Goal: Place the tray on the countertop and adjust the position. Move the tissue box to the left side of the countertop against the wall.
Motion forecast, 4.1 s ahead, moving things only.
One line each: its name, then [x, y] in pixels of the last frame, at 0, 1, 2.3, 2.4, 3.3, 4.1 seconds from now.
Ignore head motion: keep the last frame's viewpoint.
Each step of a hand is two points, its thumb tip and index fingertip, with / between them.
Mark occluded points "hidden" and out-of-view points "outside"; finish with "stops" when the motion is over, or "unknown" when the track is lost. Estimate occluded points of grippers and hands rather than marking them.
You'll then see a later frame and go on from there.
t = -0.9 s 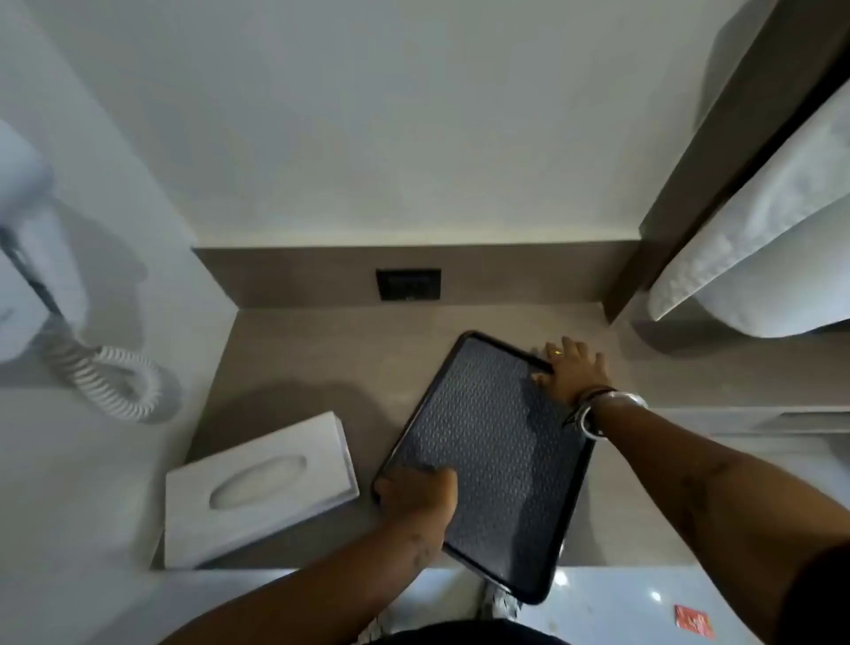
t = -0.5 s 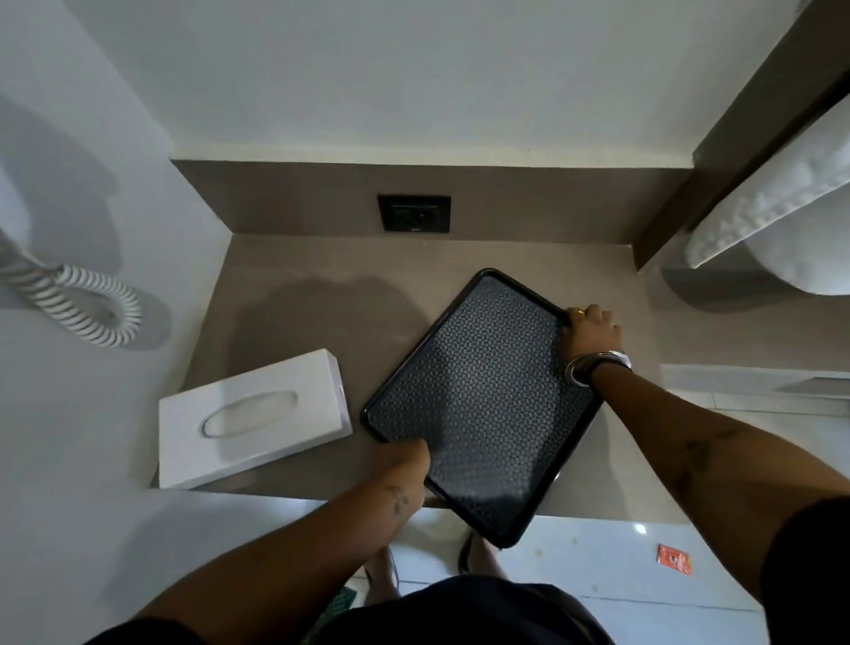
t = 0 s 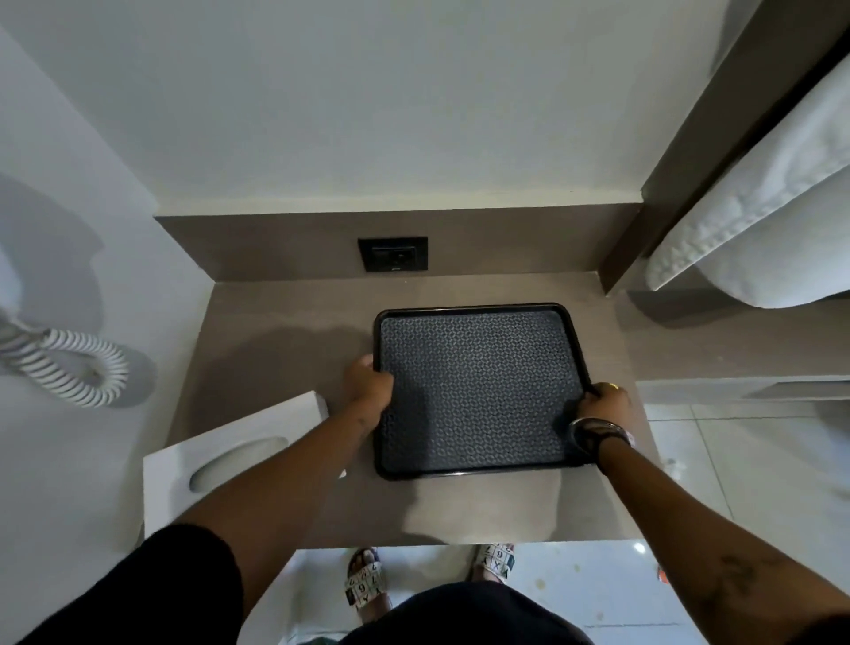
black rectangular tray: [481, 390] [468, 378] [460, 339] stops
white tissue box: [236, 465] [236, 465] [236, 465] [236, 465] [222, 338] [212, 330]
left hand: [382, 378]/[386, 365] [439, 491]/[417, 443] [274, 519]/[258, 410] [259, 535]/[245, 423] [270, 344]/[201, 311] [286, 372]/[243, 329]
right hand: [589, 401]/[589, 393] [472, 494]/[498, 441] [360, 506]/[376, 444] [357, 507]/[375, 445] [363, 501]/[375, 444] [363, 501]/[376, 446]

